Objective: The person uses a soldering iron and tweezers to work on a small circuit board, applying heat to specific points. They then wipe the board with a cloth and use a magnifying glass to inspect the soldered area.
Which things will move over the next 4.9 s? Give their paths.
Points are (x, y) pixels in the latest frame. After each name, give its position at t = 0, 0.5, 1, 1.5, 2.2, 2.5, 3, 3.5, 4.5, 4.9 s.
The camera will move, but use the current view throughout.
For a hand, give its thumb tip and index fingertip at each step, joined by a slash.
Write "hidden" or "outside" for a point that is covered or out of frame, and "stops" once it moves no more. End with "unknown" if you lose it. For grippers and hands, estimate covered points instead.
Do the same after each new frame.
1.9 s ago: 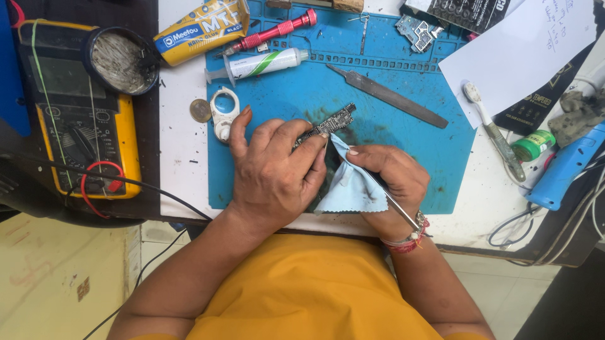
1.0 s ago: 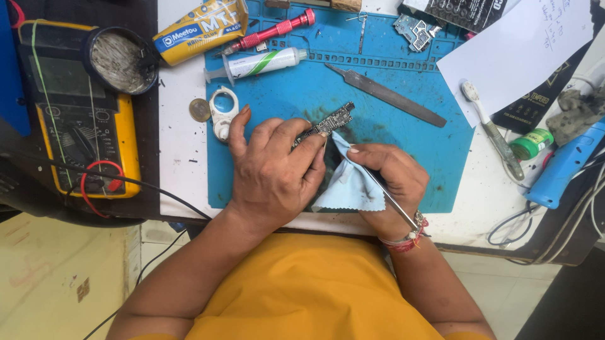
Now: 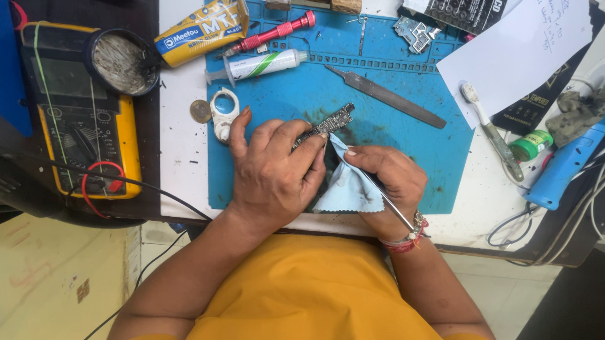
light blue cloth: (348, 184) (348, 184) (352, 183) (354, 183) (355, 183) (357, 182) (354, 182) (367, 175) (405, 161) (446, 149)
metal tweezers: (376, 186) (376, 186) (382, 187) (390, 195) (391, 196) (394, 195) (391, 194) (408, 199) (429, 190) (501, 216)
white magnifying loupe: (224, 114) (224, 114) (224, 114) (224, 114) (224, 114) (224, 114) (224, 114) (224, 114) (223, 120) (245, 126)
left hand: (321, 155)/(319, 138) (322, 155)/(319, 138) (322, 155)/(320, 138) (322, 154)/(320, 137) (322, 155)/(320, 138) (321, 154)/(319, 138) (321, 155)/(319, 138) (310, 156)/(300, 135) (238, 134)/(207, 108) (253, 144)/(225, 117)
right hand: (343, 168)/(351, 156) (344, 167)/(351, 155) (348, 165)/(357, 153) (344, 167)/(355, 154) (346, 165)/(355, 153) (347, 165)/(359, 153) (344, 166)/(356, 153) (352, 156)/(369, 147) (399, 152)/(404, 131) (493, 172)/(487, 156)

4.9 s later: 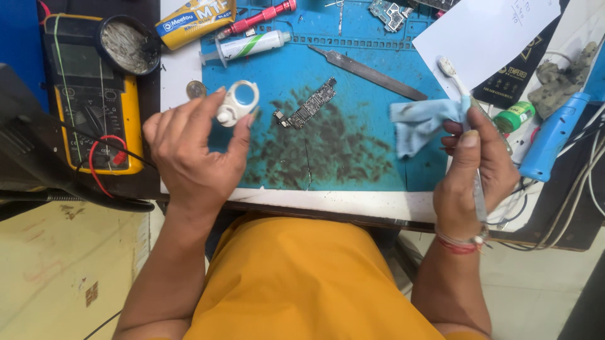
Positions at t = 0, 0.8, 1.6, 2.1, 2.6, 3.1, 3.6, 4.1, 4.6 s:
metal tweezers: (476, 175) (485, 199) (412, 155) (372, 150) stops
white magnifying loupe: (237, 102) (243, 117) (310, 120) stops
left hand: (245, 120)/(220, 96) (257, 131)/(234, 103) (319, 134)/(306, 109) stops
right hand: (463, 134)/(458, 122) (495, 170)/(458, 138) (405, 137)/(388, 132) (348, 135)/(355, 129) (343, 136)/(351, 131) stops

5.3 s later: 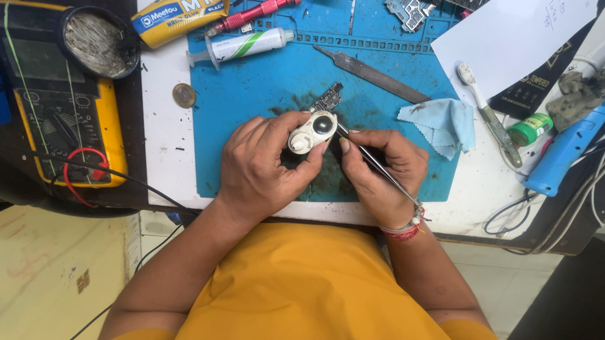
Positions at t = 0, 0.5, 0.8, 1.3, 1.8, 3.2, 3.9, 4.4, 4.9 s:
metal tweezers: (376, 164) (376, 163) (375, 163) (374, 163) (374, 164) (337, 189) (238, 147) (244, 138) (250, 135)
white magnifying loupe: (312, 132) (311, 130) (311, 129) (311, 130) (312, 129) (236, 86) stops
left hand: (324, 144)/(307, 118) (323, 142)/(306, 117) (323, 142)/(306, 118) (323, 142)/(305, 118) (323, 142)/(306, 119) (326, 188)/(340, 176) (287, 141)/(285, 130) (296, 137)/(292, 124) (296, 135)/(293, 123)
right hand: (345, 142)/(354, 137) (345, 141)/(354, 136) (344, 142)/(353, 136) (344, 142)/(353, 135) (344, 143)/(351, 136) (446, 205)/(451, 187) outside outside outside

